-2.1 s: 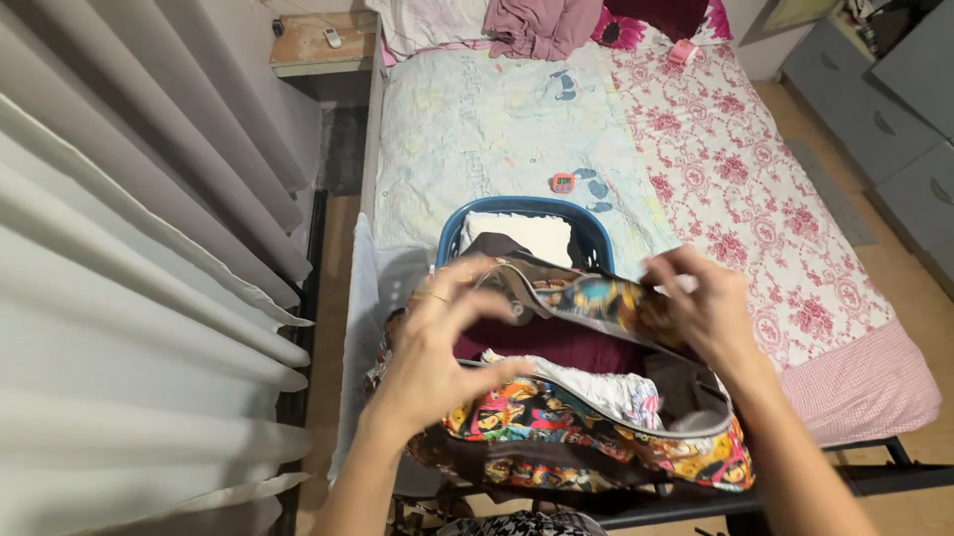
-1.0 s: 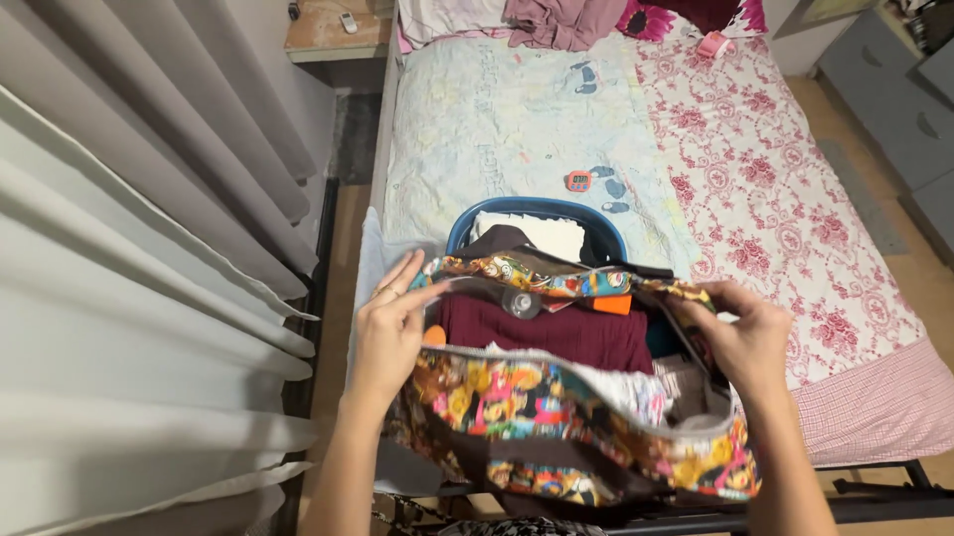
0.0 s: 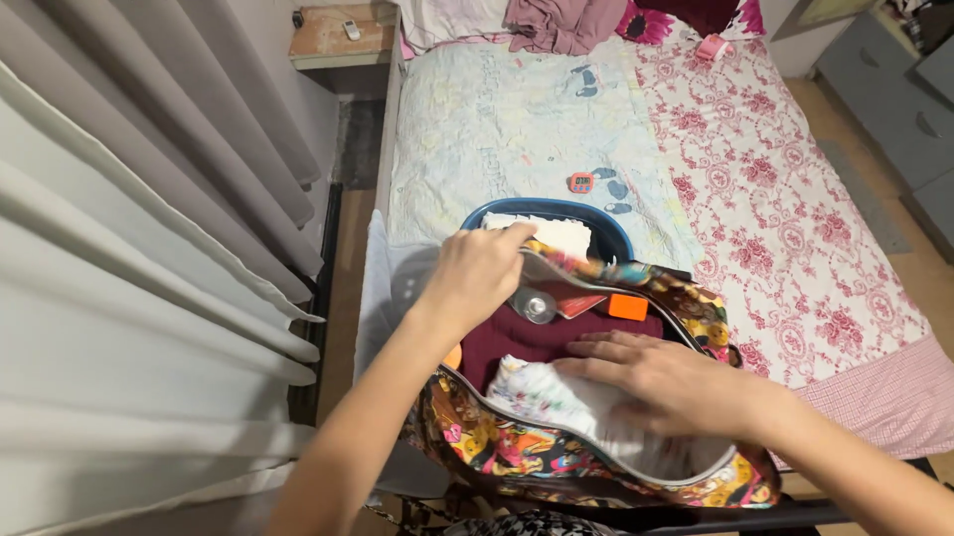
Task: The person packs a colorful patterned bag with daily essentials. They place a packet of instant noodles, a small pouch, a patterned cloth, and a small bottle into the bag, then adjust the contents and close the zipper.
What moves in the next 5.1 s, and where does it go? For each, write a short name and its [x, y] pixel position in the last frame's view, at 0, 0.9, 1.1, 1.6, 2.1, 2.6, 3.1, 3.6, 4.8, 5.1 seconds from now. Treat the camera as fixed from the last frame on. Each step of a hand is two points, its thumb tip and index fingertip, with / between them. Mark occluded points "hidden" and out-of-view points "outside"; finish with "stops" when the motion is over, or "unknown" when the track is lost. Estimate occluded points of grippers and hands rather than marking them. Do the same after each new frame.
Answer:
colorful cartoon-print bag: [589, 380] [568, 342] [577, 354] [580, 388] [587, 379] [581, 385] [602, 406] [590, 405] [589, 401] [567, 393]
left hand: [517, 254]/[533, 230] [593, 265]/[546, 284] [583, 261]/[542, 252] [495, 494]/[507, 474] [638, 419]/[664, 376] [607, 443]/[664, 383] [547, 357]/[561, 292] [503, 278]/[507, 261] [541, 302]/[529, 268] [571, 323]/[578, 317]
right hand: [614, 433]/[557, 358] [538, 444]/[488, 381] [547, 422]/[501, 349] [707, 516]/[705, 495] [687, 357]/[699, 282] [695, 308]/[697, 296] [702, 344]/[702, 319] [526, 320]/[531, 291] [638, 340]/[640, 299] [668, 322]/[664, 266]

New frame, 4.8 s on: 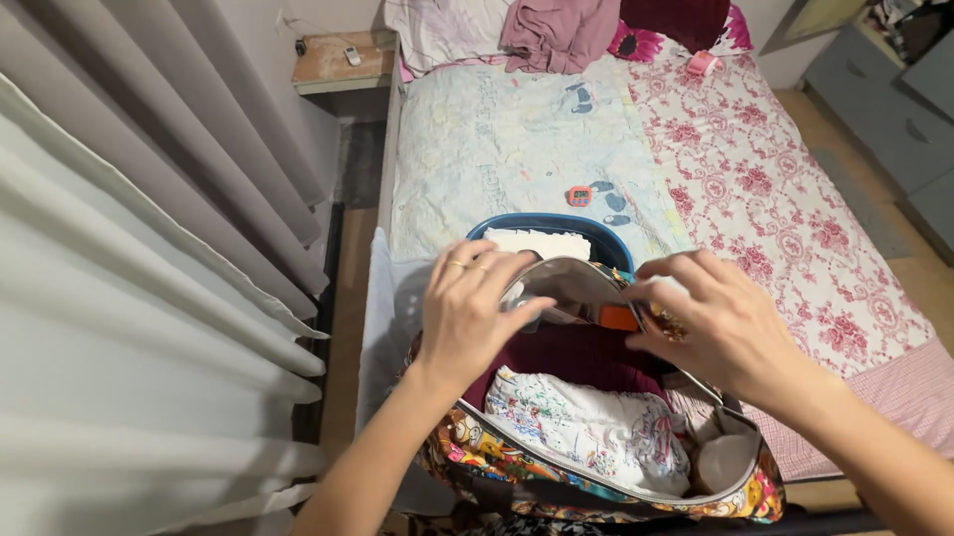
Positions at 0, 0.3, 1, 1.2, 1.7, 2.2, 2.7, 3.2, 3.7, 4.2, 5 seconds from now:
colorful cartoon-print bag: [589, 395] [568, 392] [596, 384] [589, 385] [646, 346] [617, 365] [616, 394] [585, 443] [542, 398] stops
purple and red patterned pouch: [672, 317] [672, 317] [672, 317] [672, 317] [672, 317] [672, 317] [736, 280] [603, 355] [585, 447] [608, 444] [604, 428]
left hand: [539, 301]/[527, 269] [570, 324]/[576, 318] [524, 291]/[564, 255] [459, 293]/[474, 202] [628, 271]/[627, 205] [599, 244]/[580, 212] [579, 280]/[552, 239] [507, 407]/[470, 352] [502, 479]/[483, 466] [518, 462]/[541, 392] [539, 474]/[553, 364]
right hand: [633, 335]/[633, 295] [663, 320]/[657, 266] [677, 329]/[676, 275] [705, 322]/[694, 269] [707, 318]/[702, 329] [681, 302]/[687, 312] [781, 253]/[780, 252] [746, 423]/[753, 379] outside/[623, 515] [641, 517]/[640, 390] [625, 442]/[617, 421]

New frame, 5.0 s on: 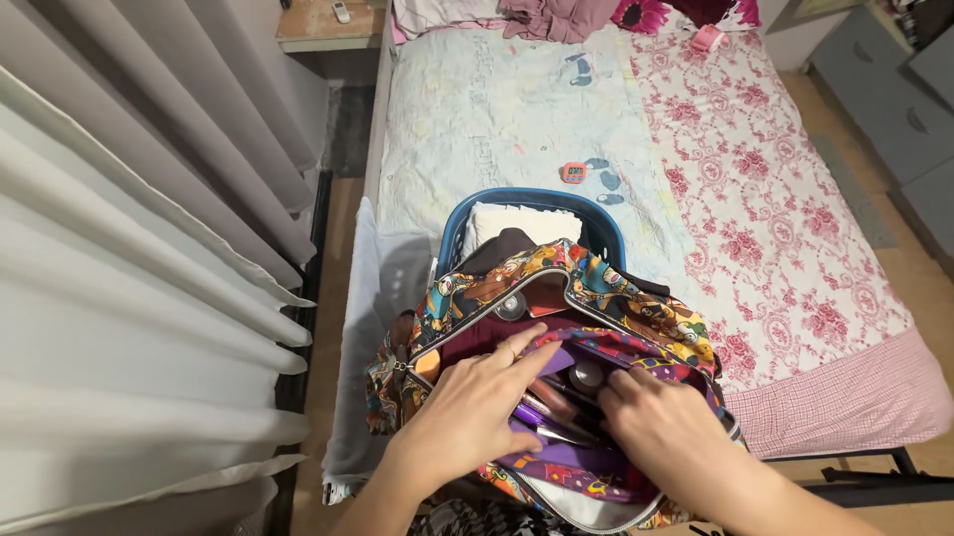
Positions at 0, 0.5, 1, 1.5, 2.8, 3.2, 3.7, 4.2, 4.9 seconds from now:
purple and red patterned pouch: [596, 409] [572, 410] [576, 414] [576, 414] [576, 414] [576, 414] [594, 386] [597, 438] [602, 450]
thin dark makeup pencil: hidden [589, 377] [622, 321] hidden hidden hidden hidden hidden hidden
left hand: [530, 452]/[550, 345] [532, 358]/[545, 320] [491, 271]/[520, 249] [577, 248]/[561, 249] [473, 260]/[469, 252] [468, 262]/[462, 262] [527, 360]/[566, 346] [537, 437]/[572, 369] [549, 452]/[578, 405]
right hand: [615, 424]/[609, 403] [624, 417]/[611, 380] [651, 343]/[662, 312] [584, 335]/[574, 311] [687, 290]/[689, 273] [660, 306]/[665, 283] [652, 350]/[663, 314] [623, 420]/[635, 400] [571, 424]/[586, 408]

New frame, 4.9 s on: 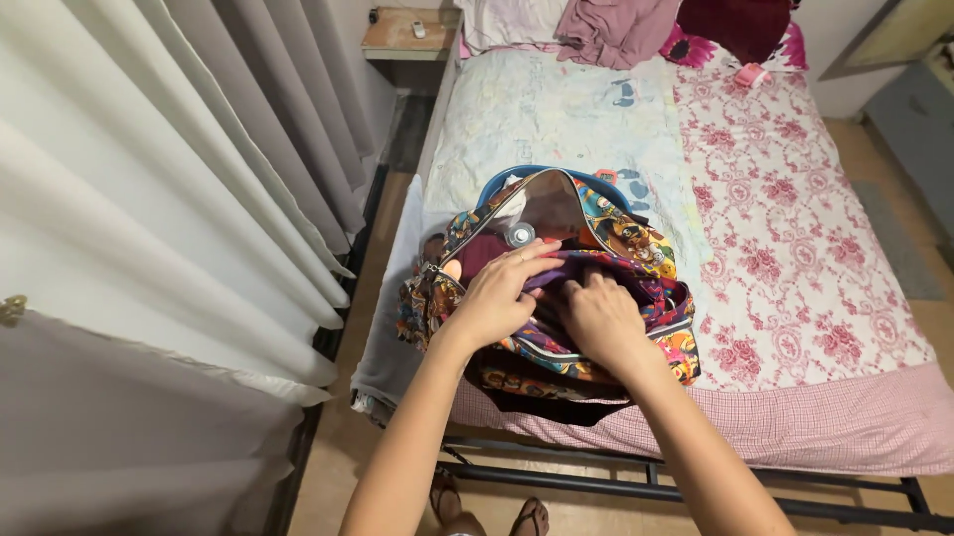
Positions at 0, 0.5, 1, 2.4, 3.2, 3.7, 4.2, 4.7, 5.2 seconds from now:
purple and red patterned pouch: [574, 298] [549, 302] [541, 298] [570, 288] [571, 296] [554, 306] [536, 295] stops
pinkish-brown lip gloss tube: hidden [572, 228] [534, 222] hidden hidden hidden hidden hidden hidden
black mascara tube: [561, 303] [561, 303] [561, 303] [561, 303] [549, 323] [605, 273] hidden hidden hidden
left hand: [535, 298]/[559, 262] [518, 325]/[536, 328] [521, 321]/[549, 322] [508, 299]/[562, 252] [521, 334]/[555, 251] [516, 334]/[546, 310] [526, 279]/[538, 260] [564, 176]/[563, 172] [552, 186]/[554, 178]
right hand: [557, 300]/[571, 294] [611, 241]/[629, 223] [545, 209]/[544, 198] [587, 334]/[590, 275] [572, 348]/[577, 313] [629, 270]/[639, 243] [551, 212]/[552, 190] [552, 231]/[549, 214] [555, 226]/[559, 221]

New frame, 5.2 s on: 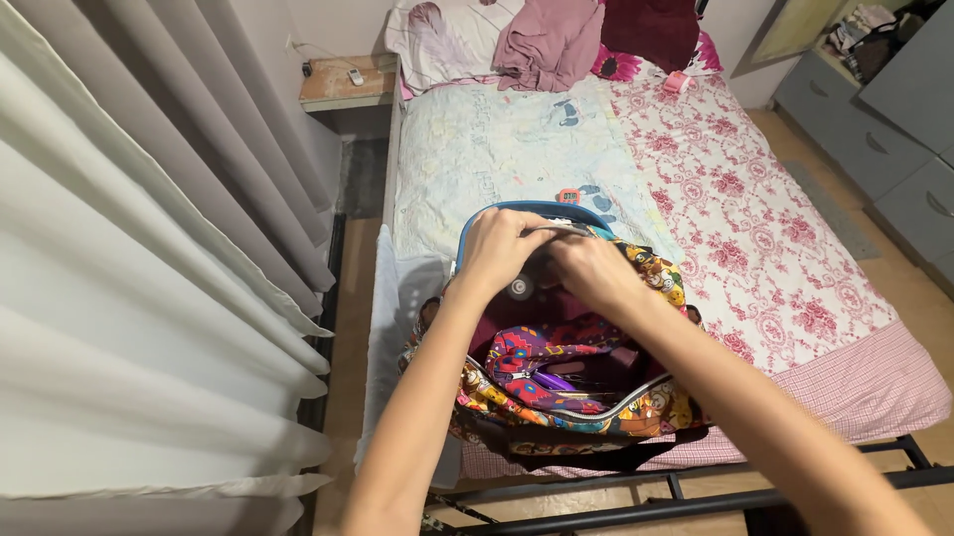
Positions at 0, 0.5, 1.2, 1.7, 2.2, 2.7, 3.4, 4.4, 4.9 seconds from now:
purple and red patterned pouch: [563, 369] [563, 369] [563, 369] [563, 369] [563, 369] [563, 369] [597, 350] [619, 360] [602, 379]
silver makeup pencil: hidden hidden hidden hidden hidden hidden hidden [588, 379] [700, 262]
left hand: [549, 235]/[547, 225] [529, 258]/[537, 259] [535, 284]/[537, 253] [521, 254]/[533, 245] [541, 265]/[553, 253] [544, 263]/[548, 263] [527, 362]/[538, 335] [562, 413]/[571, 340] [586, 287]/[589, 264]
right hand: [555, 271]/[558, 266] [613, 271]/[608, 258] [573, 270]/[560, 255] [566, 270]/[561, 265] [621, 276]/[618, 243] [659, 262]/[662, 250] [639, 446]/[624, 418] [609, 389]/[606, 364] [669, 270]/[728, 185]

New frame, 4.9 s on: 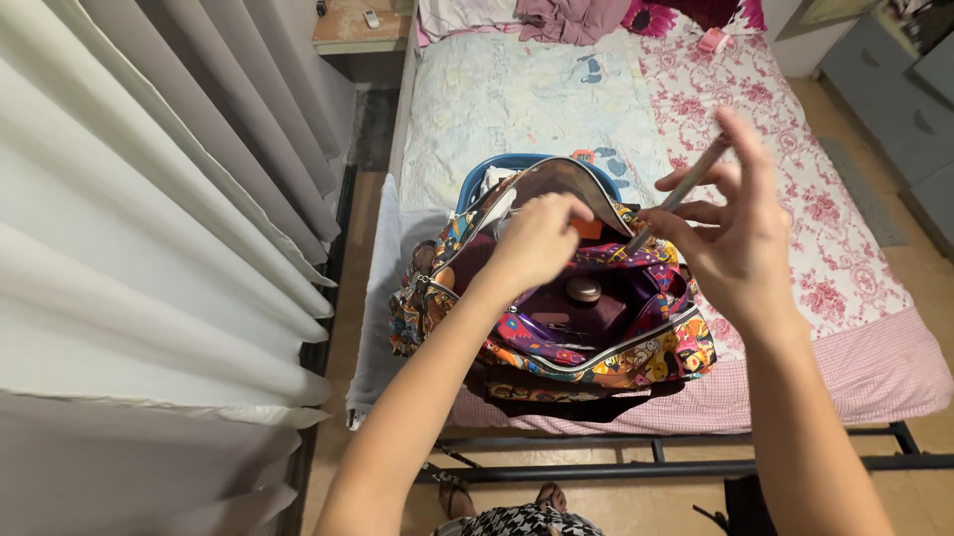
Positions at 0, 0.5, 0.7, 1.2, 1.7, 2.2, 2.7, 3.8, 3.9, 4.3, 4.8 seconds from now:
colorful cartoon-print bag: [552, 290] [544, 304] [545, 310] [552, 304] [551, 303] [550, 283] [550, 283] [538, 290] [538, 288] stops
silver makeup pencil: [678, 194] [627, 242] [628, 233] hidden hidden hidden hidden hidden hidden hidden hidden
small silver metal tool: hidden hidden hidden [573, 354] hidden hidden hidden hidden hidden hidden [579, 218]
left hand: [579, 237]/[585, 216] [596, 196]/[603, 169] [610, 187]/[610, 190] [621, 194]/[618, 186] [627, 210]/[619, 197] [540, 341]/[540, 303] [540, 370]/[553, 283] [558, 242]/[554, 229] [587, 311]/[562, 295] [607, 360]/[579, 336] [575, 231]/[566, 203]
right hand: [658, 216]/[723, 127] [632, 242]/[653, 230] [634, 242]/[651, 239] [625, 231]/[627, 223] [627, 238]/[622, 239] [600, 386]/[609, 374] [579, 349]/[588, 332] [584, 228]/[576, 213] [587, 221]/[580, 205] [583, 207]/[580, 187] [585, 205]/[617, 156]

